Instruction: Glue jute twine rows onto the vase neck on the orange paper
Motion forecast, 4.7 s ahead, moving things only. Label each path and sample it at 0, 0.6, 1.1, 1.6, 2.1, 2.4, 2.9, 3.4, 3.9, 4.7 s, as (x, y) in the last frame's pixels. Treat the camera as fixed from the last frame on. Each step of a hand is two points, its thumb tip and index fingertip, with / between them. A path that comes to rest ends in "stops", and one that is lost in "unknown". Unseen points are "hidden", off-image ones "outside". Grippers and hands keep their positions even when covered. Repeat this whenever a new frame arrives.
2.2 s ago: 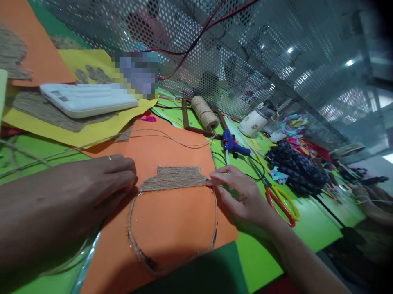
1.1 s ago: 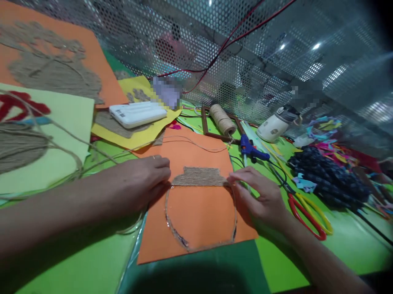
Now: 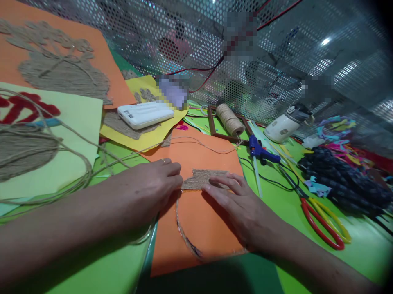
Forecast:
loose jute twine strand: (181, 189) (180, 187) (174, 189) (168, 196) (160, 208) (156, 209) (156, 205) (158, 207) (164, 206) (113, 193)
left hand: (178, 188)/(170, 198) (172, 191)/(171, 201) (169, 187)/(163, 199) (162, 192)/(160, 201) (166, 188)/(163, 197) (165, 185)/(165, 192) (165, 188)/(166, 191) (163, 189)/(165, 192) (163, 189)/(165, 192) (172, 172)/(167, 171)
right hand: (225, 206)/(203, 189) (223, 210)/(201, 193) (212, 212)/(187, 193) (206, 210)/(180, 189) (205, 206)/(181, 190) (202, 209)/(176, 188) (203, 210)/(180, 187) (204, 209)/(179, 185) (216, 198)/(195, 173) (302, 147)/(291, 137)

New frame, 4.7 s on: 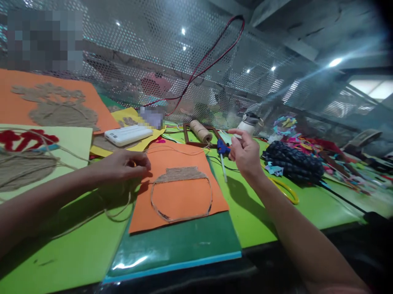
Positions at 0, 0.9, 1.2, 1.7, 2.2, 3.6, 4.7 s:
left hand: (148, 171)/(146, 174) (135, 144)/(131, 142) (149, 138)/(144, 140) (202, 166)/(189, 171) (187, 173)/(186, 177) (183, 159)/(181, 167) (159, 131)/(166, 124)
right hand: (229, 136)/(226, 132) (212, 148)/(220, 149) (210, 151)/(218, 160) (210, 150)/(195, 169) (208, 153)/(188, 176) (183, 196)/(178, 158) (201, 170)/(192, 159)

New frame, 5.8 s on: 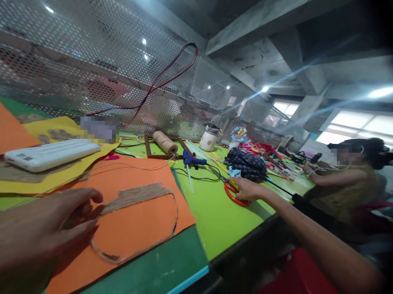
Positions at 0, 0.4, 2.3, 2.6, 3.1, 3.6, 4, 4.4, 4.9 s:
scissors with red and yellow handles: (228, 182) (258, 196) (167, 203) (170, 203) (177, 184) (228, 196) (227, 195) stops
loose jute twine strand: (95, 218) (100, 218) hidden (110, 226) (105, 220) (122, 193) (140, 197) (153, 198) (137, 196)
right hand: (239, 198)/(228, 181) (263, 202)/(256, 196) (173, 201)/(165, 202) (175, 204)/(166, 203) (185, 186)/(171, 179) (230, 202)/(224, 191) (194, 200)/(187, 195) (144, 210)/(141, 212) (162, 195)/(164, 202)

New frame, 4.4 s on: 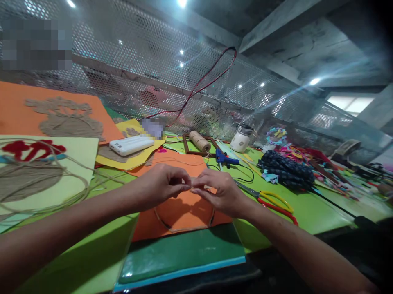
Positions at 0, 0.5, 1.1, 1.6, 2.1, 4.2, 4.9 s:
blue hot glue gun: (223, 158) (223, 158) (223, 158) (223, 158) (223, 158) (196, 173) (206, 170)
loose jute twine strand: (190, 185) (179, 180) (173, 184) (169, 185) (164, 179) (155, 149) (157, 149)
left hand: (191, 187)/(187, 191) (179, 180)/(172, 190) (171, 185)/(162, 192) (168, 184)/(155, 194) (167, 175)/(154, 189) (158, 150)/(153, 158) (159, 152)/(155, 160)
right hand: (192, 190)/(190, 191) (204, 182)/(205, 188) (207, 185)/(209, 193) (203, 186)/(206, 194) (217, 164)/(212, 167) (194, 182)/(198, 187) (202, 179)/(201, 184)

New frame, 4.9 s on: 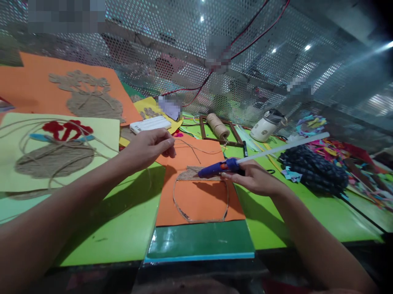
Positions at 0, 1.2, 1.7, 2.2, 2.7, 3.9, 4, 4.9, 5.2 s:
blue hot glue gun: (225, 167) (210, 170) (213, 169) (212, 169) (220, 167) (222, 169) (223, 170) (235, 170) (240, 170)
loose jute twine strand: (175, 140) hidden (182, 160) stops
right hand: (220, 176)/(217, 178) (205, 179)/(205, 182) (209, 177)/(209, 181) (209, 176)/(210, 181) (216, 175)/(219, 181) (218, 176)/(221, 183) (219, 175)/(222, 183) (231, 176)/(230, 181) (236, 176)/(235, 182)

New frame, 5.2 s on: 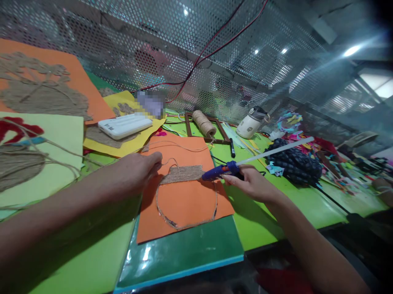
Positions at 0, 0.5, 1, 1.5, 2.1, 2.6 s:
blue hot glue gun: (227, 170) (235, 170) (239, 169) (226, 169) (198, 170) (202, 172)
right hand: (223, 176)/(222, 182) (230, 177)/(236, 185) (234, 177)/(245, 187) (223, 176)/(224, 184) (194, 180)/(196, 186) (198, 180)/(204, 188)

